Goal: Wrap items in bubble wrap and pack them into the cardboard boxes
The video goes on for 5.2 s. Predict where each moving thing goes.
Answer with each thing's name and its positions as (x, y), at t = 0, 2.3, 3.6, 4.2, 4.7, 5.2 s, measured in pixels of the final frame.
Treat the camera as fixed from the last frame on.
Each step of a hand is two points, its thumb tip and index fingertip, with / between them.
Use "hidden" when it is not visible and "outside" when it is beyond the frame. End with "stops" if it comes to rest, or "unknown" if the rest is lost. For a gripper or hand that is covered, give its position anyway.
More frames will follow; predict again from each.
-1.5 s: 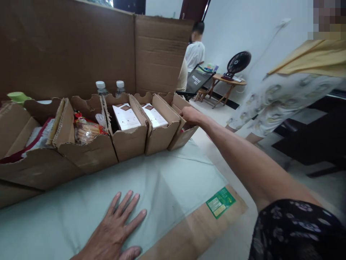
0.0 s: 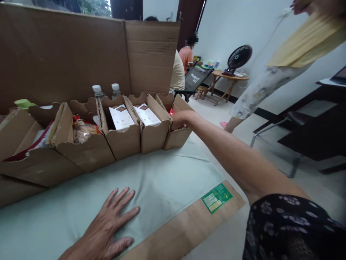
folded bubble wrap piece: hidden (179, 80) (79, 218) (82, 215) (89, 211) (89, 213)
left hand: (131, 240)/(139, 208) (131, 232)/(138, 204) (72, 212)/(72, 213) (73, 208)/(76, 183) (80, 204)/(79, 182) (75, 209)/(80, 183)

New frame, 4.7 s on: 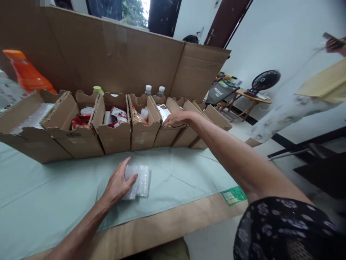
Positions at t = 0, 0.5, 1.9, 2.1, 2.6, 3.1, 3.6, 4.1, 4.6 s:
folded bubble wrap piece: (138, 181) (137, 181) (114, 179) stops
small bubble wrap roll: (144, 113) (144, 113) (142, 112) (155, 101) (142, 181) (143, 180) hidden hidden hidden
long bubble wrap sheet: (108, 117) (108, 117) (108, 117) (108, 117) (108, 117) (105, 110) (149, 170) (151, 175) (151, 176)
small bubble wrap roll: (86, 111) (86, 111) (86, 111) (86, 111) (86, 111) (86, 111) (86, 111) (86, 111) (78, 99)
left hand: (134, 173)/(131, 158) (131, 175)/(130, 159) (130, 180)/(135, 169) (133, 177)/(130, 154) (141, 179)/(142, 169) (142, 179)/(142, 169) (143, 183)/(142, 165) (143, 176)/(145, 170) (142, 175)/(144, 168)
right hand: (163, 124)/(163, 124) (174, 106)/(176, 109) (142, 107)/(144, 107) (160, 111)/(159, 111) (131, 124)/(128, 124) (105, 93)/(101, 93) (156, 169)/(153, 167) (99, 103)/(98, 107) (85, 95)/(85, 95)

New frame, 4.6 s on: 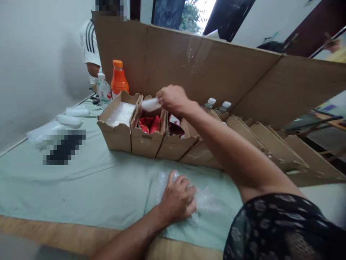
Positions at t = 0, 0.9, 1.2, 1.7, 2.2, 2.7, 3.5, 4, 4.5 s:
folded bubble wrap piece: (162, 185) (162, 185) (162, 185) (162, 185) (149, 186) (136, 187) hidden hidden hidden
small bubble wrap roll: hidden hidden (178, 186) (178, 186) (182, 186) (180, 181) (82, 142) (91, 135) (93, 137)
long bubble wrap sheet: (203, 202) (187, 193) (185, 193) (186, 194) (184, 198) (188, 205) (82, 163) (98, 156) (101, 158)
small bubble wrap roll: (151, 105) (182, 180) (183, 178) (184, 178) (183, 177) (188, 178) (86, 136) hidden hidden
folded bubble wrap piece: (122, 114) (122, 114) (122, 114) (128, 108) (162, 188) (165, 196) (67, 149) (85, 136) (86, 136)
left hand: (193, 197)/(195, 190) (181, 188)/(186, 169) (132, 121)/(138, 116) (140, 101)/(135, 95) (144, 205)/(156, 191) (164, 221)/(163, 185) (76, 166)/(38, 146) (82, 143)/(75, 125) (100, 150)/(80, 127)
right hand: (161, 102)/(159, 102) (178, 198)/(181, 175) (180, 195)/(182, 178) (178, 198)/(182, 179) (177, 199)/(180, 178) (187, 204)/(191, 174) (86, 163)/(100, 141) (110, 178)/(109, 158) (111, 176)/(106, 173)

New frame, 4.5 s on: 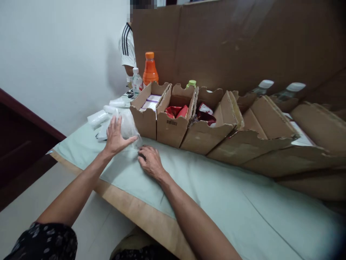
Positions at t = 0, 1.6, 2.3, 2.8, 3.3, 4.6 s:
left hand: (132, 136)/(119, 115) (172, 181)/(177, 165) (177, 199)/(186, 186) (174, 200)/(185, 186) (177, 203)/(189, 189) (183, 201)/(185, 190)
right hand: (139, 158)/(135, 155) (169, 207)/(169, 207) outside outside outside outside

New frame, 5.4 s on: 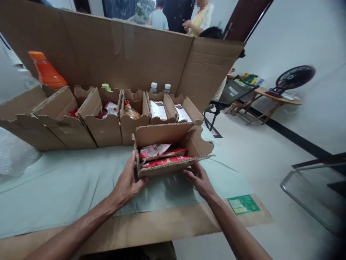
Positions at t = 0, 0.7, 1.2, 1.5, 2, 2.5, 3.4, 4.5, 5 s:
open cardboard box with red snack packets: (170, 150) (154, 139) (140, 143) stops
long bubble wrap sheet: (16, 155) (16, 155) (16, 155) (10, 189) (118, 196) (121, 188) (141, 197) (141, 202) (131, 213)
left hand: (145, 174)/(140, 150) (131, 163)/(131, 150) (4, 171)/(5, 167) (1, 169)/(1, 174) (102, 224)/(108, 212) (94, 186)/(107, 160) (95, 182)/(100, 173) (107, 197)/(107, 194) (88, 198)/(99, 190)
right hand: (182, 167)/(182, 158) (171, 163)/(172, 159) unknown

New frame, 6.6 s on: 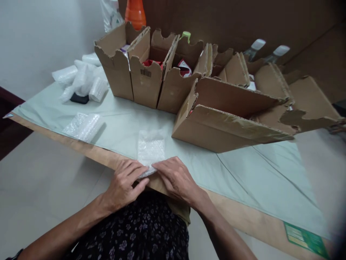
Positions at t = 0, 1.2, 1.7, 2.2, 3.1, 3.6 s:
long bubble wrap sheet: (150, 155) (148, 160) (181, 182) (206, 170) (244, 118) (235, 121)
left hand: (145, 174)/(149, 166) (142, 167)/(142, 156) (173, 182)/(185, 187) (191, 173)/(200, 170) (184, 166)/(192, 162) (184, 162)/(191, 158)
right hand: (160, 169)/(151, 165) (158, 165)/(151, 162) (185, 188)/(180, 169) (209, 178)/(209, 168) (250, 116)/(251, 120) (246, 120)/(238, 120)

